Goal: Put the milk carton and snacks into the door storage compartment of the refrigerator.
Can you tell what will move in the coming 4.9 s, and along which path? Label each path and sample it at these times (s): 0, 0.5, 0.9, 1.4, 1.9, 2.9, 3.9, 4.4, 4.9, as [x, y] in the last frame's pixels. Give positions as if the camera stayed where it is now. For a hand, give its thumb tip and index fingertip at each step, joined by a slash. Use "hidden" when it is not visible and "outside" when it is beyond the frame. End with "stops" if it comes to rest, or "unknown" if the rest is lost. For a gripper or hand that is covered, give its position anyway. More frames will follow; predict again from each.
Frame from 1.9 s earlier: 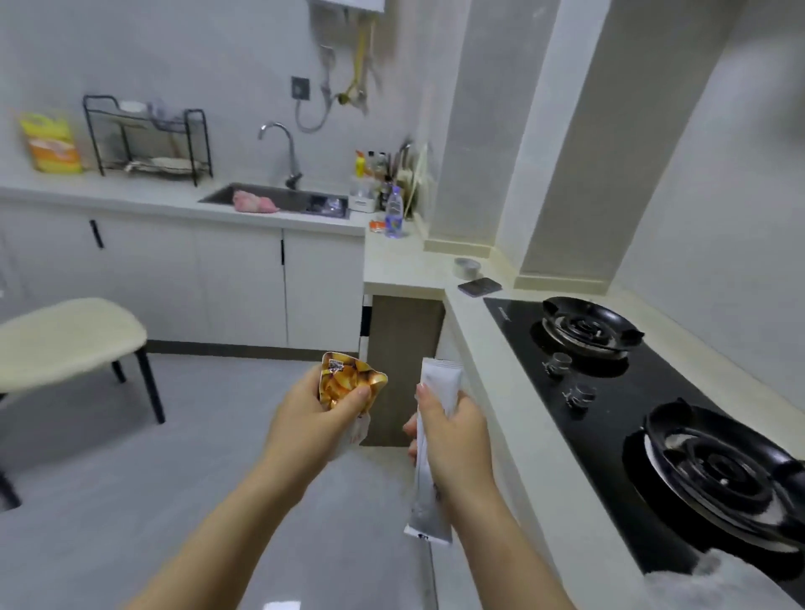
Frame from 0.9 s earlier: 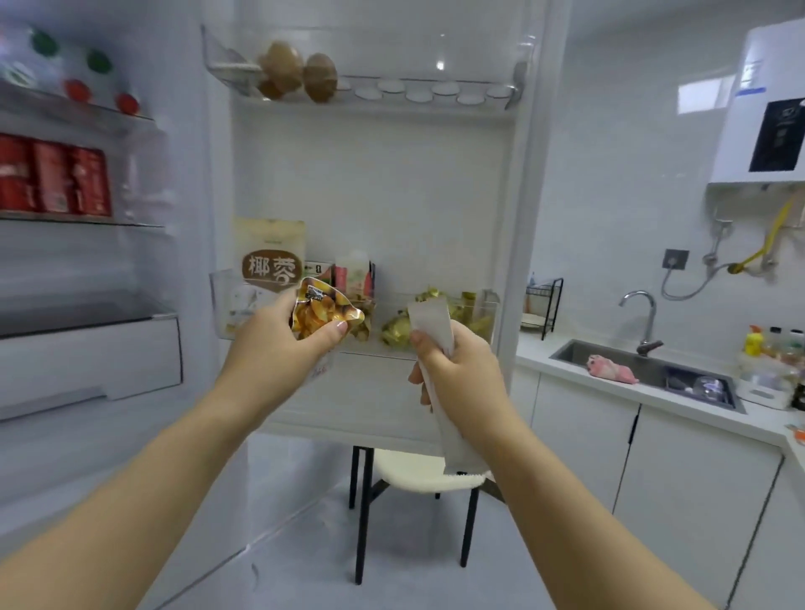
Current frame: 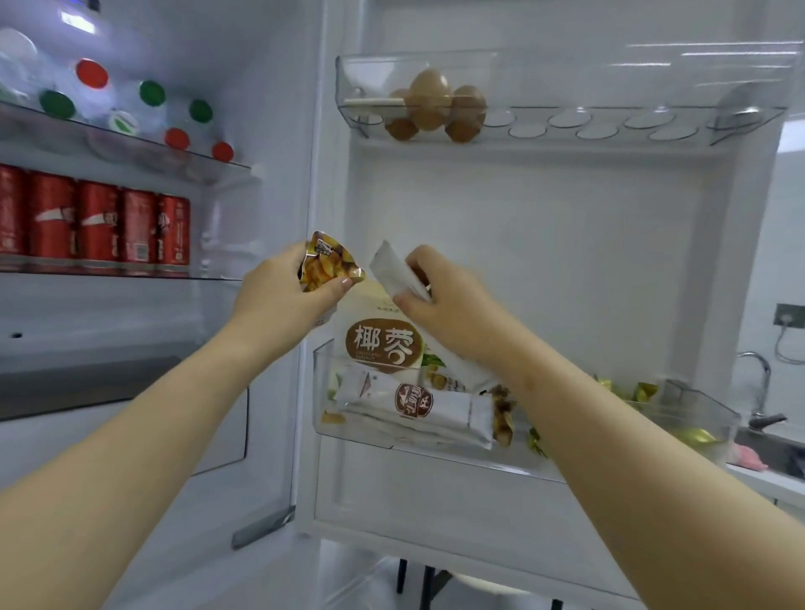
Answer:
gold and white snack packet: [326, 270] [307, 277] [333, 282] [472, 300] [568, 374] [542, 411] [551, 430] hidden hidden
long white sachet: [428, 314] [407, 352] [410, 371] [395, 370] [395, 370] [395, 370] hidden hidden hidden
left hand: [354, 269]/[338, 265] [330, 274]/[318, 271] [352, 281]/[340, 279] [479, 277]/[485, 284] [527, 334]/[530, 332] [500, 335]/[520, 330] outside unknown
right hand: [393, 288]/[398, 281] [381, 335]/[374, 340] [368, 349]/[396, 364] [486, 293]/[484, 284] [584, 329]/[583, 337] [532, 369]/[538, 373] outside unknown

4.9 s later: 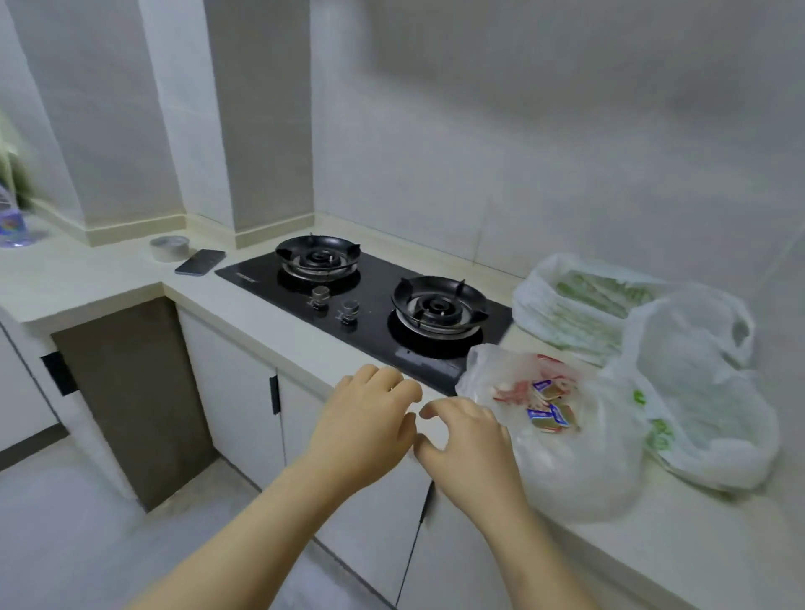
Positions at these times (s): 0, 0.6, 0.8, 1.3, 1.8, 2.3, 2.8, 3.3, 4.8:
small blue and gold butter pack: hidden hidden hidden [550, 403] [543, 414] [536, 413] [543, 377] [498, 307] hidden
small blue and gold butter pack: hidden hidden hidden hidden [560, 413] [563, 417] [563, 392] [529, 328] outside
left hand: [403, 421]/[412, 410] [506, 375]/[513, 373] [515, 374]/[519, 379] [534, 398]/[537, 395] [556, 421]/[545, 411] [536, 420]/[537, 406] [543, 374]/[535, 383] [499, 309]/[501, 309] unknown
right hand: [417, 422]/[415, 397] [537, 407]/[535, 395] [553, 401]/[548, 399] [572, 406]/[575, 416] [560, 407]/[574, 402] [558, 416]/[572, 420] [560, 389]/[568, 396] [519, 334]/[528, 304] outside

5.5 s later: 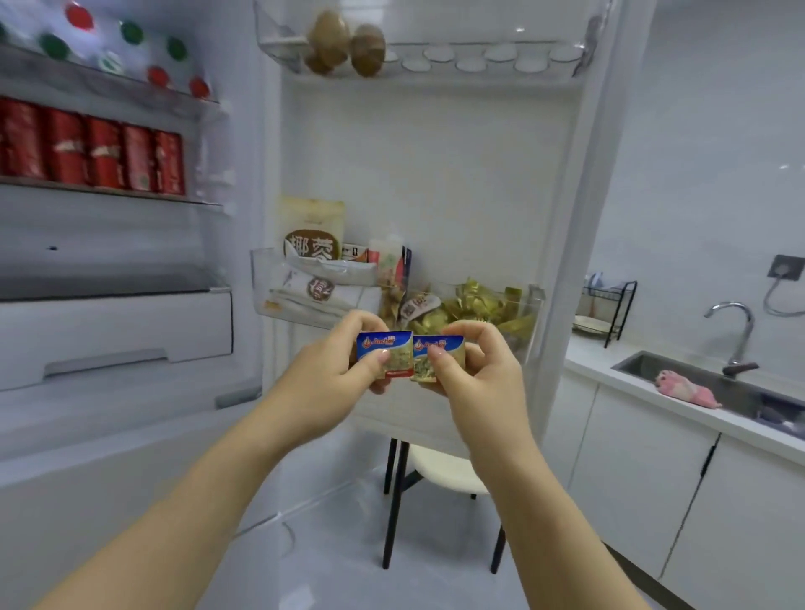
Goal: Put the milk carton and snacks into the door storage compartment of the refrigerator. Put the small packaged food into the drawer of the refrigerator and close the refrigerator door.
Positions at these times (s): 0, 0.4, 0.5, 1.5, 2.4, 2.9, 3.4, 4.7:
small blue and gold butter pack: [385, 353] [383, 241] [384, 230] [50, 254] outside outside hidden hidden
small blue and gold butter pack: [438, 357] [431, 237] [429, 227] [83, 255] [28, 278] [20, 284] [22, 274] hidden
left hand: [389, 348]/[395, 341] [383, 232]/[391, 226] [385, 220]/[391, 210] [50, 248]/[39, 236] outside outside [16, 275]/[22, 277] outside
right hand: [429, 346]/[438, 337] [421, 229]/[428, 219] [421, 220]/[428, 210] [93, 253]/[89, 244] [32, 266]/[38, 268] [29, 269]/[46, 280] [61, 274]/[72, 264] outside

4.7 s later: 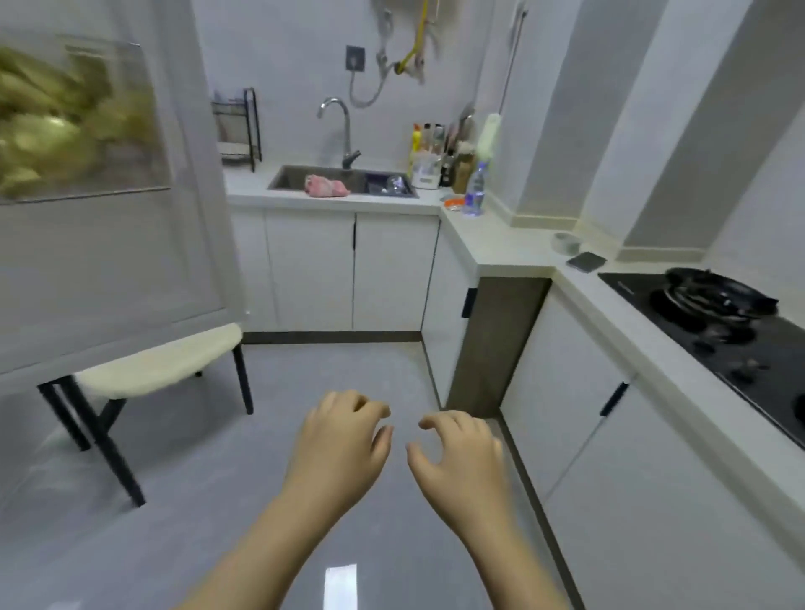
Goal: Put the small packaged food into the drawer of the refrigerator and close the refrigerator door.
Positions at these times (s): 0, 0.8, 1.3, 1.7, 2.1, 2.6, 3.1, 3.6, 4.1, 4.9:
left hand: [384, 445]/[383, 429] outside outside outside outside outside outside outside outside outside
right hand: [407, 429]/[412, 405] outside outside outside outside outside outside outside outside outside

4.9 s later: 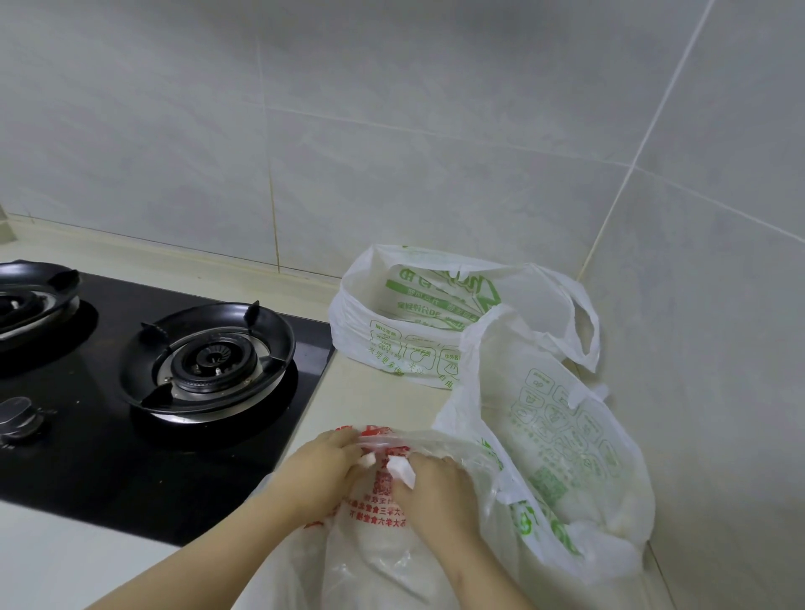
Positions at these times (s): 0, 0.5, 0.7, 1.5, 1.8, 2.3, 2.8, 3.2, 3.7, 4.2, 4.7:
small blue and gold butter pack: [365, 463] [316, 395] [230, 397] hidden hidden hidden hidden hidden hidden hidden hidden
small blue and gold butter pack: [401, 472] [383, 411] [310, 402] hidden hidden hidden hidden hidden hidden hidden hidden
left hand: [371, 458]/[378, 440] [327, 390]/[311, 407] [234, 401]/[237, 381] unknown
right hand: [396, 461]/[404, 466] [377, 410]/[389, 412] [291, 404]/[301, 403] unknown

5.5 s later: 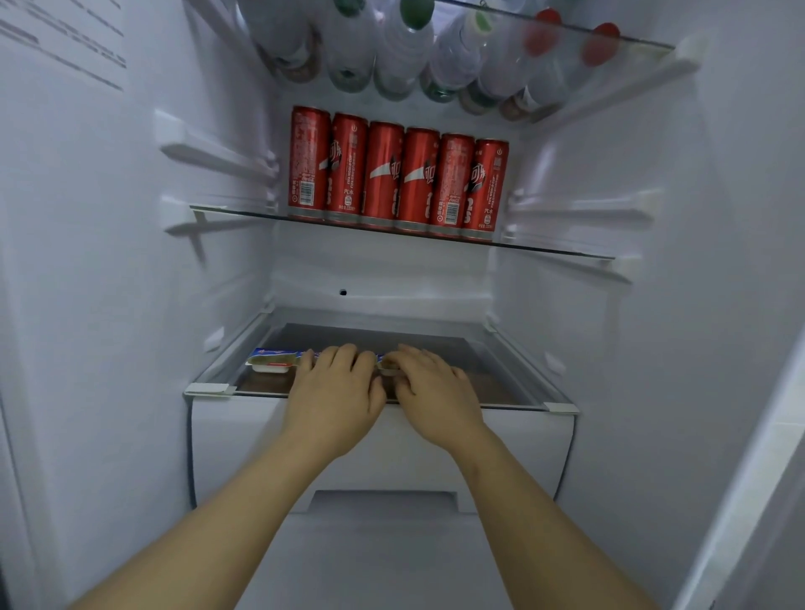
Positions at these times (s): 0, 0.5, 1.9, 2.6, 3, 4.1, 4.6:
left hand: [373, 377]/[361, 381] [364, 408]/[359, 400] unknown
right hand: [398, 373]/[383, 348] [420, 401]/[419, 368] unknown

